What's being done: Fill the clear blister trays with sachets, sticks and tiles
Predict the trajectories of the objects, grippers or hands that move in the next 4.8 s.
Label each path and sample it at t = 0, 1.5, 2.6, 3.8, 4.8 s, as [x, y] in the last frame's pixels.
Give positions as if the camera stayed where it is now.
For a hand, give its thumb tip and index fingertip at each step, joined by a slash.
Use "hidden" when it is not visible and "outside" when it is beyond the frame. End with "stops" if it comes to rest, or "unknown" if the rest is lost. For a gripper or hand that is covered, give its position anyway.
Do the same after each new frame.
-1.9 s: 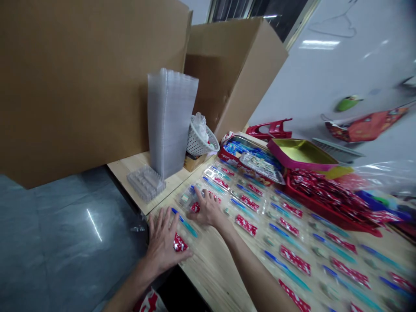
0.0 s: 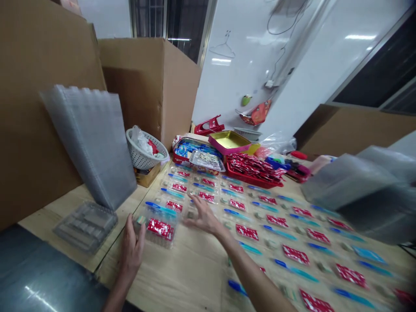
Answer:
filled clear blister tray: [199, 217] [157, 226] [157, 226] hidden hidden
filled clear blister tray: [172, 204] [172, 204] [170, 202] [154, 227] [158, 221]
left hand: [142, 223]/[132, 213] [133, 225]/[131, 214] [130, 226]/[132, 217] [131, 228]/[132, 216] [128, 230]/[131, 217]
right hand: [184, 222]/[188, 195] [169, 201]/[171, 188] [169, 209]/[168, 188] [153, 246]/[150, 204] [158, 234]/[155, 197]

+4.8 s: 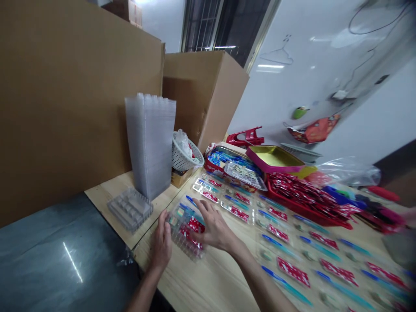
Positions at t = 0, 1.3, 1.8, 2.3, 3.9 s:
filled clear blister tray: [190, 223] [196, 207] [196, 207] [196, 208] [189, 225]
left hand: [165, 222]/[166, 211] [167, 219]/[166, 213] [167, 218]/[167, 213] [166, 219]/[166, 212] [182, 232]/[167, 209]
right hand: [192, 236]/[193, 199] [195, 215]/[195, 195] [195, 213]/[197, 194] [194, 215]/[196, 193] [197, 226]/[201, 196]

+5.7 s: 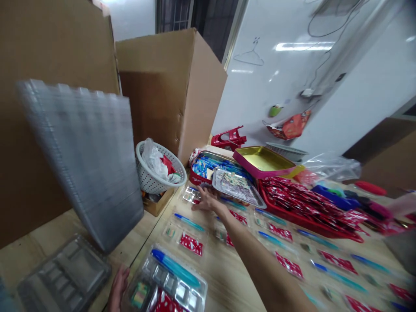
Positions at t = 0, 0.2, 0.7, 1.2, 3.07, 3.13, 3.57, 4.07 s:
filled clear blister tray: [195, 196] [192, 195] [181, 229] [187, 238] hidden hidden hidden hidden
filled clear blister tray: [229, 236] [229, 236] [229, 236] [230, 236] [191, 241] [191, 241] hidden hidden
filled clear blister tray: [235, 214] [235, 214] [235, 214] [235, 214] hidden hidden [182, 233] [182, 231]
left hand: [136, 291]/[119, 262] [134, 286]/[121, 258] outside/[118, 277] outside/[121, 272] outside/[119, 274] outside/[117, 275] outside/[114, 279] outside/[118, 279]
right hand: [193, 210]/[196, 187] [189, 206]/[194, 184] [176, 250]/[180, 211] [216, 244]/[219, 209] unknown

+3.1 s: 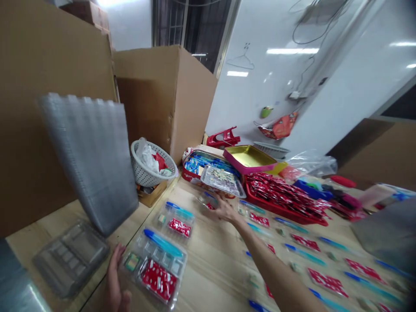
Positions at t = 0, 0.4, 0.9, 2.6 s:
filled clear blister tray: hidden [171, 219] [171, 218] [168, 254]
left hand: [123, 289]/[116, 247] [122, 288]/[114, 249] [125, 286]/[116, 250] [153, 212]/[153, 227]

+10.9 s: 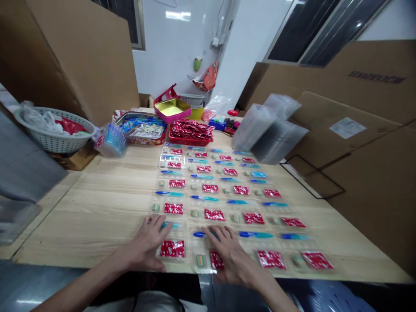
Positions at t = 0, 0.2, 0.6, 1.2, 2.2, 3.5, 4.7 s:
filled clear blister tray: [169, 243] [169, 245] [168, 208] [173, 203] [177, 174] [164, 186] hidden
filled clear blister tray: [212, 254] [215, 253] [206, 204] [205, 212] [199, 213] [198, 212] hidden
filled clear blister tray: [172, 162] [172, 162] [172, 162] [172, 162] [172, 162] [172, 162] [174, 151]
filled clear blister tray: [201, 166] [201, 166] [201, 166] [201, 166] [201, 166] [201, 166] [199, 153]
left hand: [162, 272]/[173, 226] [159, 270]/[172, 226] [157, 227]/[168, 196] [165, 225]/[178, 191] [171, 187]/[183, 166] [157, 206]/[170, 176] [171, 157]/[177, 143]
right hand: [218, 277]/[202, 230] [221, 275]/[204, 228] [209, 223]/[200, 188] [210, 235]/[197, 198] [203, 241]/[189, 202] [202, 238]/[189, 202] [200, 159]/[197, 141]

